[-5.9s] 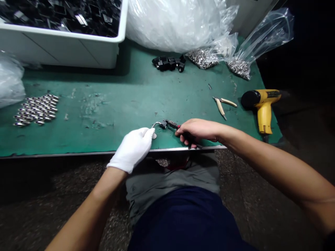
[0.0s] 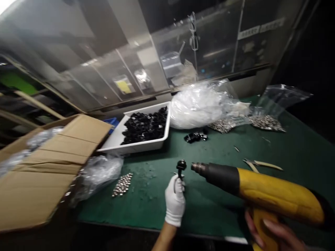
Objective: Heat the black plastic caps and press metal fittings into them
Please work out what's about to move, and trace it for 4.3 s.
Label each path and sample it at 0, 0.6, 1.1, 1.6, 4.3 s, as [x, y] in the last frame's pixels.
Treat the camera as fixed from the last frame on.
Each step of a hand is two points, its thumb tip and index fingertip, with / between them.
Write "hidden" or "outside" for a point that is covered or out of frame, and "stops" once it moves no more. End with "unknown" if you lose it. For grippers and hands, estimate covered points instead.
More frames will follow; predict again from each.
yellow heat gun: [267, 193] [277, 196] [282, 198] [279, 198] hidden
red and black pliers: [178, 179] [183, 177] [185, 177] [185, 177] [184, 180]
black plastic cap with metal fitting: [181, 165] [184, 164] [185, 164] [186, 164] [191, 166]
right hand: [253, 205]/[244, 207] [275, 223]/[257, 223] [283, 230]/[267, 231] [281, 229]/[266, 230] unknown

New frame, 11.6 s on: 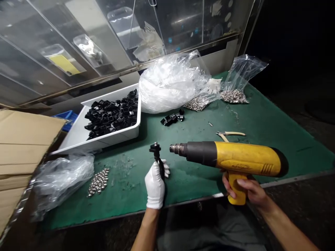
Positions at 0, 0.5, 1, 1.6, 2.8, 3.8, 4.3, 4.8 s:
yellow heat gun: [236, 158] [226, 171] [215, 188] [218, 190] [221, 189] [222, 189] [223, 188] hidden
red and black pliers: [159, 162] [158, 208] [159, 229] [160, 230] [160, 230] [161, 229] [161, 229] [130, 216]
black plastic cap with metal fitting: [155, 148] [150, 191] [152, 209] [152, 208] [155, 206] [155, 205] [155, 206] [140, 197]
left hand: [154, 164]/[164, 163] [148, 203]/[170, 213] [152, 220]/outside [153, 219]/outside [153, 220]/outside [154, 219]/outside [151, 219]/[171, 250] [139, 214]/[130, 206]

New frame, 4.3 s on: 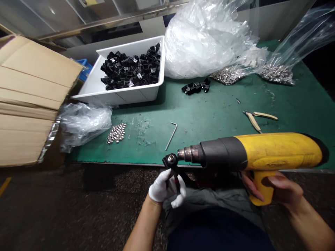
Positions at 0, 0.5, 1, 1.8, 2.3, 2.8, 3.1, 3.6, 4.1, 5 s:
yellow heat gun: [259, 153] hidden hidden [266, 157] outside outside [320, 111] [324, 111] stops
red and black pliers: [174, 178] [148, 163] [152, 164] [157, 161] [168, 157] [179, 154] [187, 156] [211, 160] [227, 142] [218, 145]
black plastic cap with metal fitting: [170, 160] [157, 150] [166, 155] [171, 153] [174, 145] [177, 138] [184, 138] [207, 139] [223, 119] [202, 134]
silver hex key: [172, 135] [172, 135] [172, 135] [172, 135] [172, 135] [172, 135] [172, 135] [172, 135] [172, 135] [180, 135]
left hand: [167, 169]/[182, 195] [156, 162]/[147, 155] [160, 163]/[143, 157] [161, 163]/[145, 156] unknown

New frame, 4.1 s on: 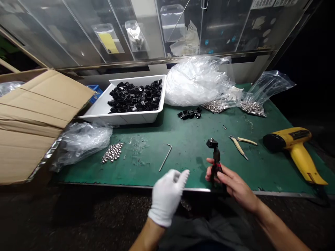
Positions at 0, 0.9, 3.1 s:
red and black pliers: [216, 165] [209, 167] [216, 200]
black plastic cap with metal fitting: [212, 144] [195, 156] [204, 184]
silver hex key: [166, 157] [176, 156] hidden
left hand: [187, 173]/[184, 176] [175, 166]/[178, 170] unknown
right hand: [217, 174]/[206, 163] [211, 176]/[205, 163] [214, 210]/[211, 208]

